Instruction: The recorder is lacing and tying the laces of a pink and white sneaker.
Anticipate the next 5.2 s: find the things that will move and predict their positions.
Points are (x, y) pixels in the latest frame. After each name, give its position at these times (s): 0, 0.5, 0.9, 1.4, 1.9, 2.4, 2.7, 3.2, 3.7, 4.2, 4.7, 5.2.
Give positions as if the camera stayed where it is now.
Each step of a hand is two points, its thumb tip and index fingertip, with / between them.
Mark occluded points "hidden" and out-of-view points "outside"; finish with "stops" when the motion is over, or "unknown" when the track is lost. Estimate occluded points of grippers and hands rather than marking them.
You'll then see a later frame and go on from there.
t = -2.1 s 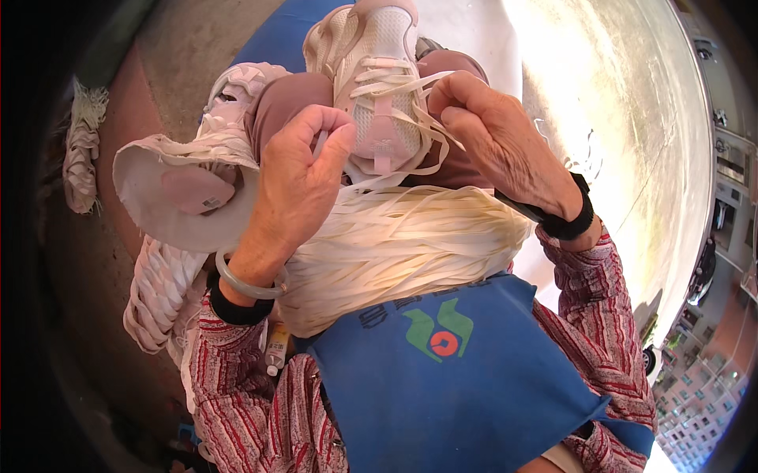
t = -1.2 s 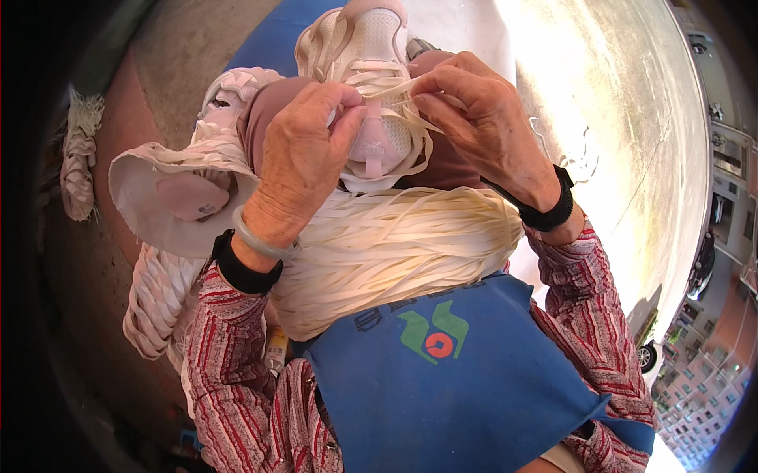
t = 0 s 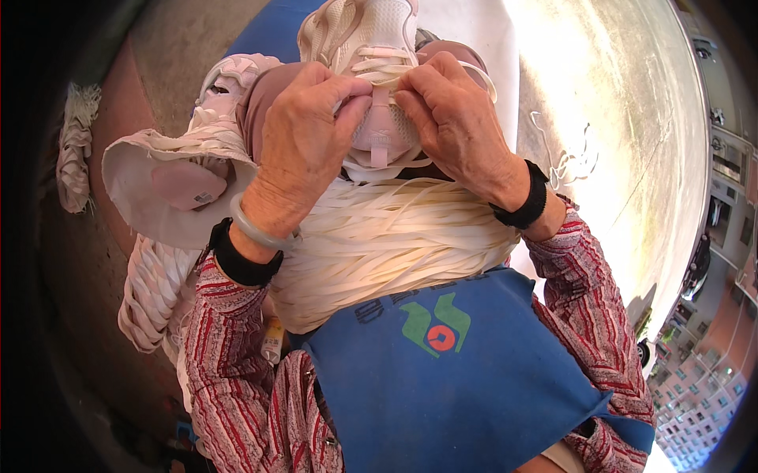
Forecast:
flat white shoelace: (384, 71) (383, 69) (383, 66) (382, 61) (382, 66) (383, 69) (382, 68) (386, 78) (384, 83) (402, 83) (386, 84) (381, 85)
left hand: (364, 99)/(363, 86) (362, 98)/(361, 86) (365, 95)/(364, 86) (362, 95)/(353, 93) (359, 93)/(349, 89) (351, 98)/(344, 94) (352, 99)/(346, 94) (280, 112)/(271, 154) unknown
right hand: (402, 99)/(407, 92) (405, 104)/(404, 97) (398, 100)/(399, 94) (394, 101)/(390, 92) (397, 97)/(401, 85) (399, 116)/(395, 104) (395, 106)/(397, 99) (373, 170)/(357, 134) (404, 243)/(401, 234) (594, 107)/(574, 106) (464, 67)/(463, 73) (411, 90)/(416, 95)

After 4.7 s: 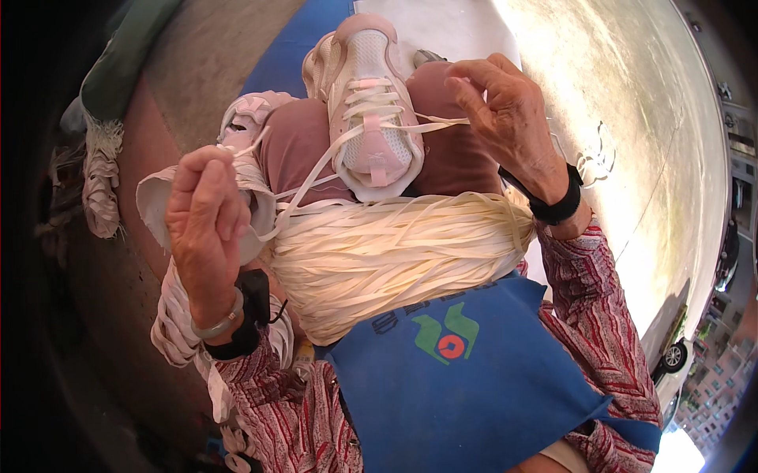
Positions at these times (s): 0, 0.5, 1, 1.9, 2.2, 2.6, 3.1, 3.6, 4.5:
flat white shoelace: (372, 116) (374, 115) (372, 110) (382, 119) (388, 123) (374, 117) (366, 122) (365, 121) (372, 115)
left hand: (210, 171)/(230, 155) (346, 146)/(344, 135) (349, 148)/(336, 145) (391, 136)/(392, 124) (378, 152)/(381, 154) (329, 151)/(331, 135) (307, 146)/(309, 131) (198, 181)/(196, 164) (337, 140)/(330, 134)
right hand: (445, 87)/(449, 92) (401, 117)/(408, 119) (410, 123)/(402, 112) (412, 141)/(405, 140) (422, 147)/(415, 136) (408, 124)/(401, 116) (398, 131)/(391, 126) (402, 126)/(404, 121) (430, 157)/(427, 141)

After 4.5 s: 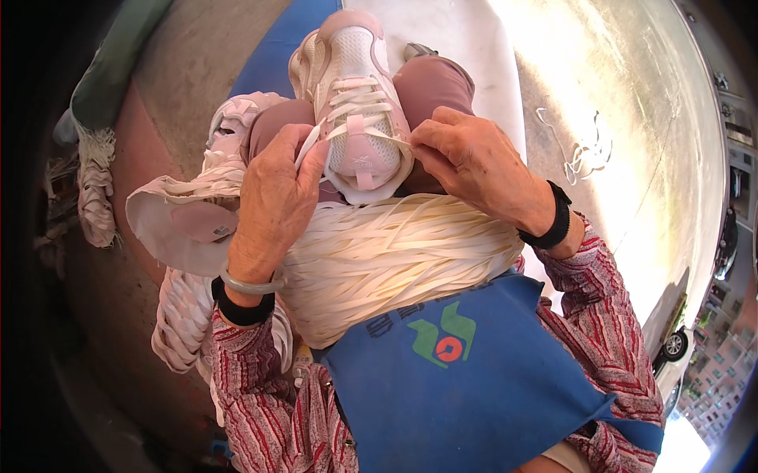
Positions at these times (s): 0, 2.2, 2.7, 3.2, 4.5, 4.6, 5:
flat white shoelace: (358, 114) (358, 114) (361, 113) (359, 112) (364, 102) (359, 100) (339, 116)
left hand: (323, 141)/(316, 135) (306, 133)/(316, 141) (317, 129)/(317, 136) (320, 129)/(320, 129) (327, 147)/(336, 128) (328, 145)/(335, 127) (325, 168)/(320, 157)
right hand: (420, 154)/(416, 138) (450, 177)/(452, 164) (417, 123)/(415, 116) (414, 120)/(415, 113) (403, 146)/(394, 127) (400, 140)/(394, 128) (379, 142)/(374, 140)

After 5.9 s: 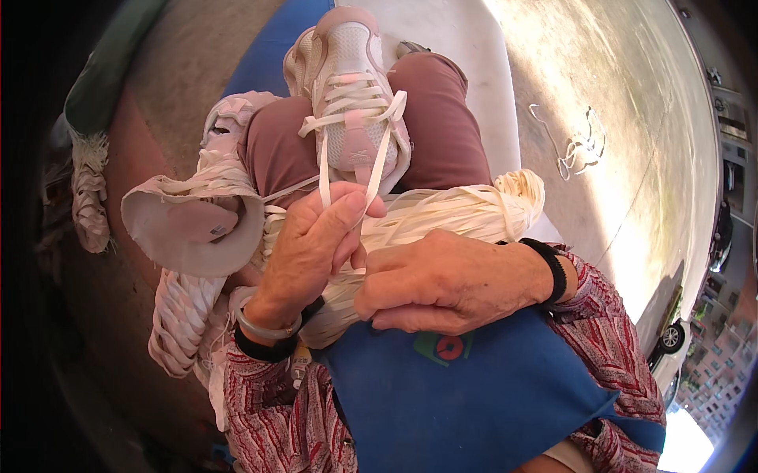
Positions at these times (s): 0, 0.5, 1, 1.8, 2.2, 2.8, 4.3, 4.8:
flat white shoelace: (358, 116) (344, 126) (336, 142) (353, 123) (344, 119) (349, 119) (347, 128) (361, 125)
left hand: (353, 190)/(379, 213) (412, 219)/(411, 238) (402, 238)/(402, 259) (333, 234)/(347, 247) (333, 254)/(345, 272) (251, 204)/(278, 214) (354, 230)/(356, 244) (226, 177)/(241, 200)
right hand: (389, 326)/(388, 312) (368, 132)/(361, 114) (333, 93)/(333, 85) (392, 130)/(391, 109) (353, 72)/(355, 57) (370, 61)/(382, 55) (388, 157)/(377, 179) (454, 125)/(453, 127)

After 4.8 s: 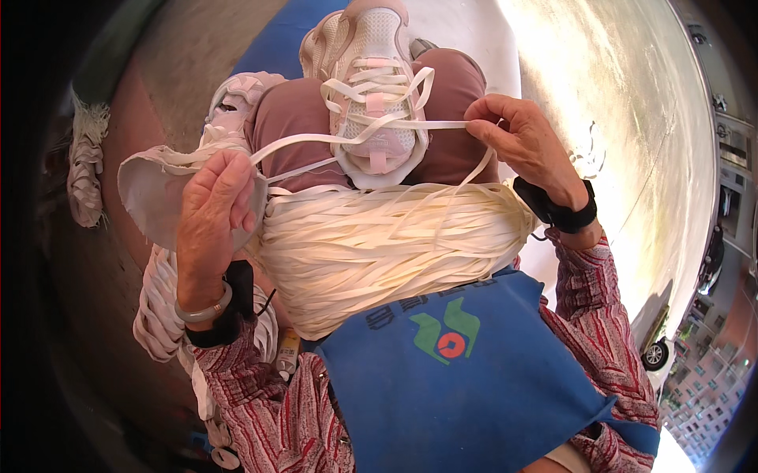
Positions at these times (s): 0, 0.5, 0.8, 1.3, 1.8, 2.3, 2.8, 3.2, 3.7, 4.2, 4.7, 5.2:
flat white shoelace: (379, 111) (374, 109) (371, 103) (386, 99) (382, 94) (376, 90) (374, 91) (375, 90) (367, 93) (369, 91) (355, 83) (368, 91)
left hand: (232, 151)/(245, 177) (210, 123)/(224, 131) (301, 143)/(306, 172) (379, 117)/(383, 122) (391, 131)/(387, 126) (394, 130)/(393, 120) (403, 133)/(393, 126) (387, 136)/(379, 128) (290, 128)/(289, 133) (288, 108)/(303, 120) (294, 113)/(301, 113) (344, 110)/(350, 105)
right hand: (470, 121)/(467, 124) (495, 133)/(477, 123) (463, 171)/(450, 158) (448, 121)/(441, 114) (441, 129)/(435, 116) (437, 126)/(432, 119) (429, 128)/(419, 116) (433, 126)/(427, 111) (407, 68)/(401, 58) (399, 60)/(397, 38) (383, 128)/(383, 110) (415, 67)/(409, 62)

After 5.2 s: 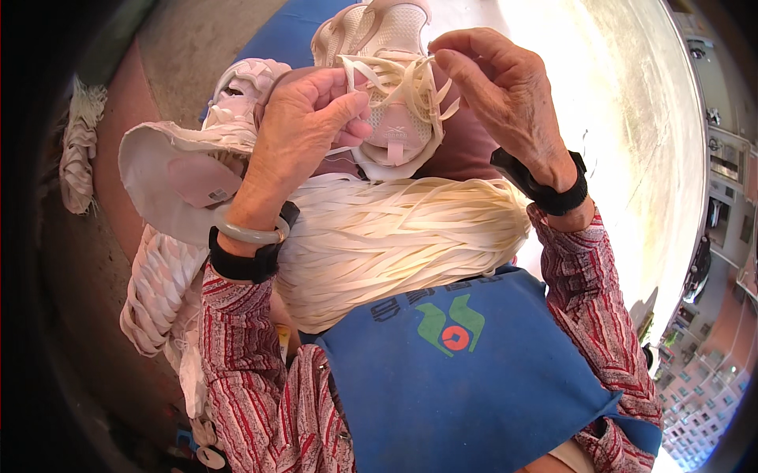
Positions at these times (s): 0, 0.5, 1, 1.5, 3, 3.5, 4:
pink and white sneaker: (386, 85) (386, 85) (384, 77) (387, 74) (399, 76) (400, 80) (386, 80)
left hand: (370, 95)/(372, 93) (341, 118)/(343, 114) (347, 102)/(339, 105) (348, 102)/(336, 104) (370, 80)/(364, 69) (379, 139)/(369, 133) (411, 183)/(410, 159)
right hand: (446, 62)/(438, 56) (428, 44)/(424, 11) (379, 123)/(386, 125) (378, 119)/(386, 123) (445, 97)/(455, 85) (419, 30)/(426, 26) (462, 93)/(458, 84)

